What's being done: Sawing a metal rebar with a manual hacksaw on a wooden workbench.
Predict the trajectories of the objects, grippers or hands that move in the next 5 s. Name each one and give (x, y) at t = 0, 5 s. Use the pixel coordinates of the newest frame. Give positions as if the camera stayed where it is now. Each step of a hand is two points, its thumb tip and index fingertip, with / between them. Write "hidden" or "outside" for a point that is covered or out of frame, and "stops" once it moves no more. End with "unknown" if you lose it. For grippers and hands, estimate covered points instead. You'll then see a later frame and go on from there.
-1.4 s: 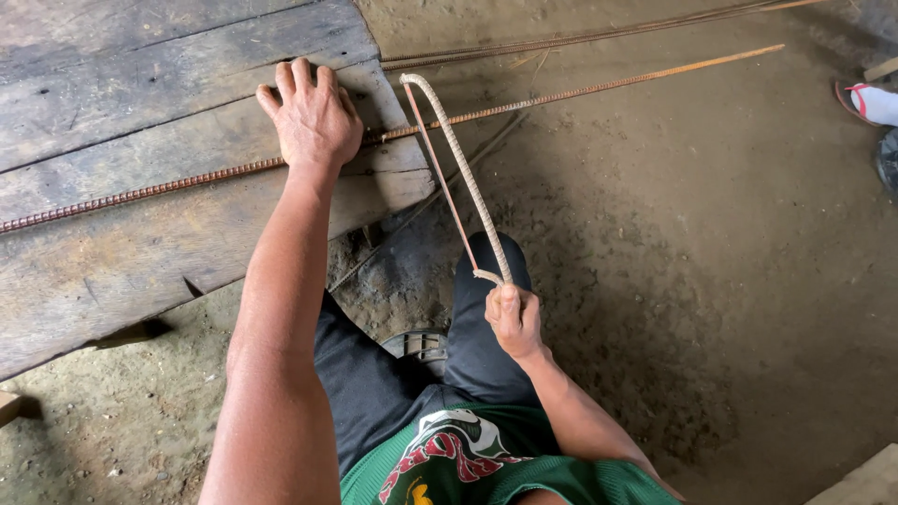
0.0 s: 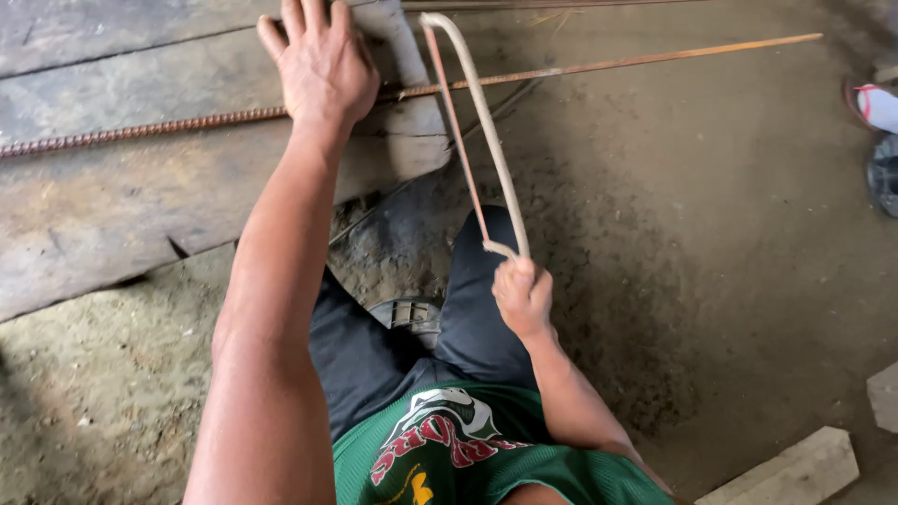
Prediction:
hacksaw with bent rebar frame: (494, 143) (489, 92)
left hand: (359, 38)/(343, 21) (351, 21)/(345, 17)
right hand: (516, 260)/(515, 269) (509, 210)/(500, 198)

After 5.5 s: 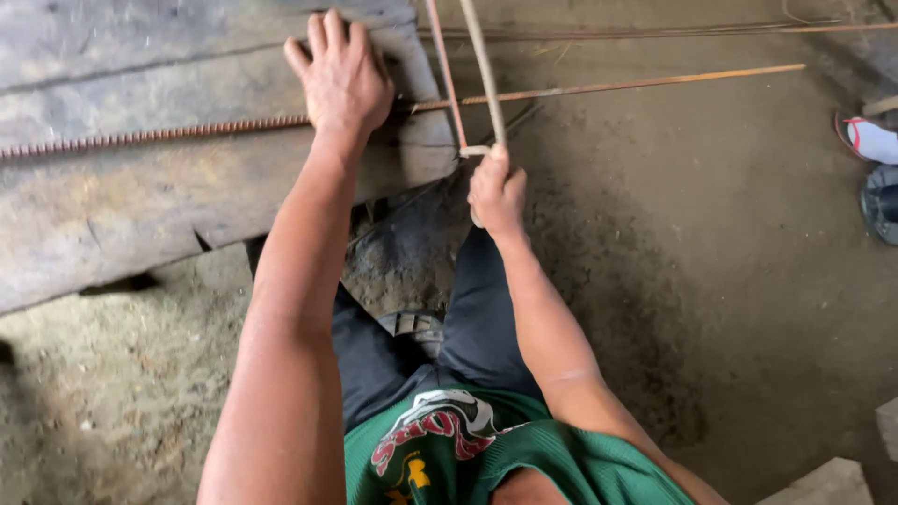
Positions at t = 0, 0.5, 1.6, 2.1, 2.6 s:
hacksaw with bent rebar frame: (484, 63) (494, 172) (468, 47) (469, 55) (495, 203)
right hand: (500, 168)/(498, 177) (509, 283)/(506, 289) (483, 171)/(473, 201) (505, 185)/(496, 193) (525, 306)/(520, 311)

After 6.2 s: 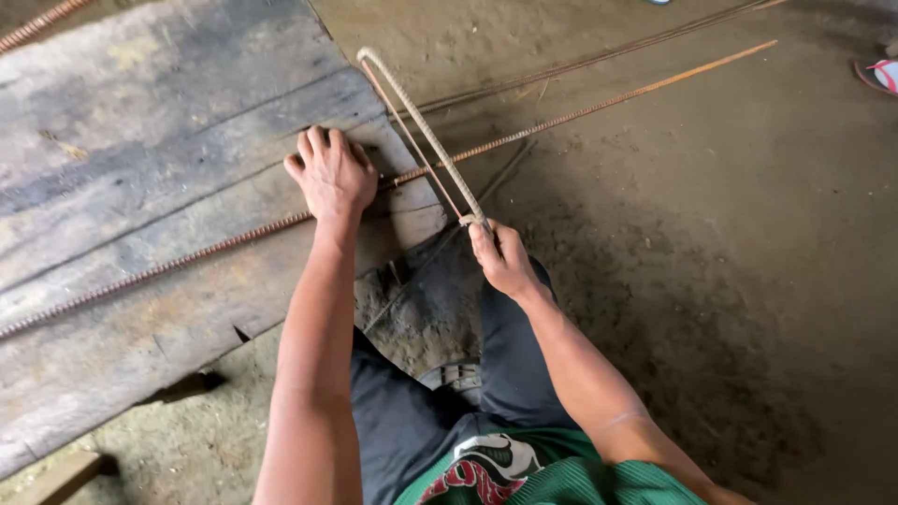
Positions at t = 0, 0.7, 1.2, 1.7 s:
right hand: (473, 228)/(478, 258) (498, 226)/(482, 265) (468, 247)/(473, 251) (456, 246)/(458, 260)

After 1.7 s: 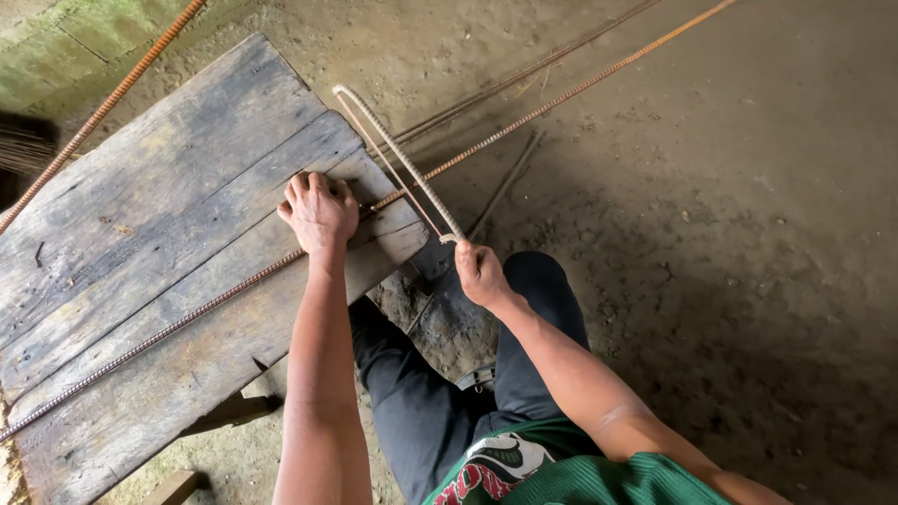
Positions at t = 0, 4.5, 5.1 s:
hacksaw with bent rebar frame: (408, 164) (464, 216) (454, 194)
right hand: (450, 251)/(457, 264) (532, 312)/(531, 328) (513, 285)/(515, 281)

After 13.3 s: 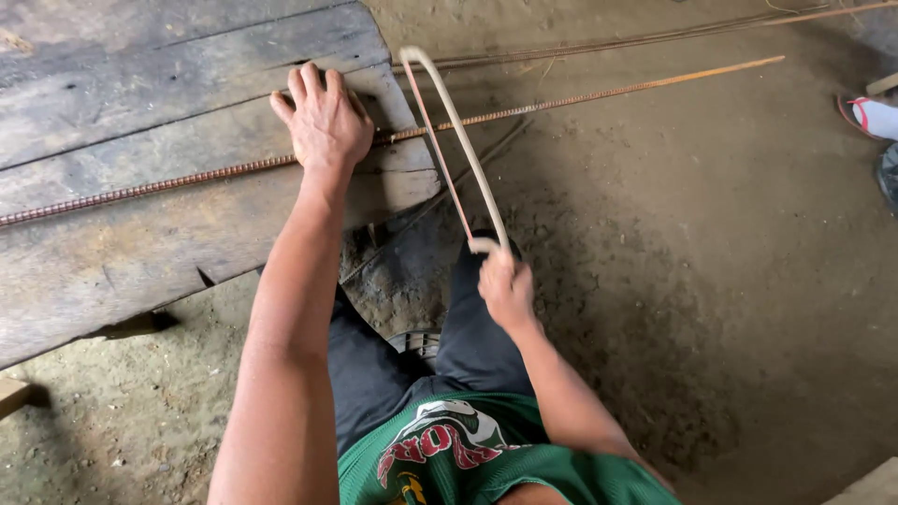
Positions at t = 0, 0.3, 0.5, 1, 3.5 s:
hacksaw with bent rebar frame: (469, 150) (435, 72) (472, 177) (435, 69) (478, 196)
right hand: (501, 260)/(482, 245) (455, 196)/(459, 178) (506, 285)/(503, 278) (474, 182)/(466, 167) (504, 303)/(502, 314)

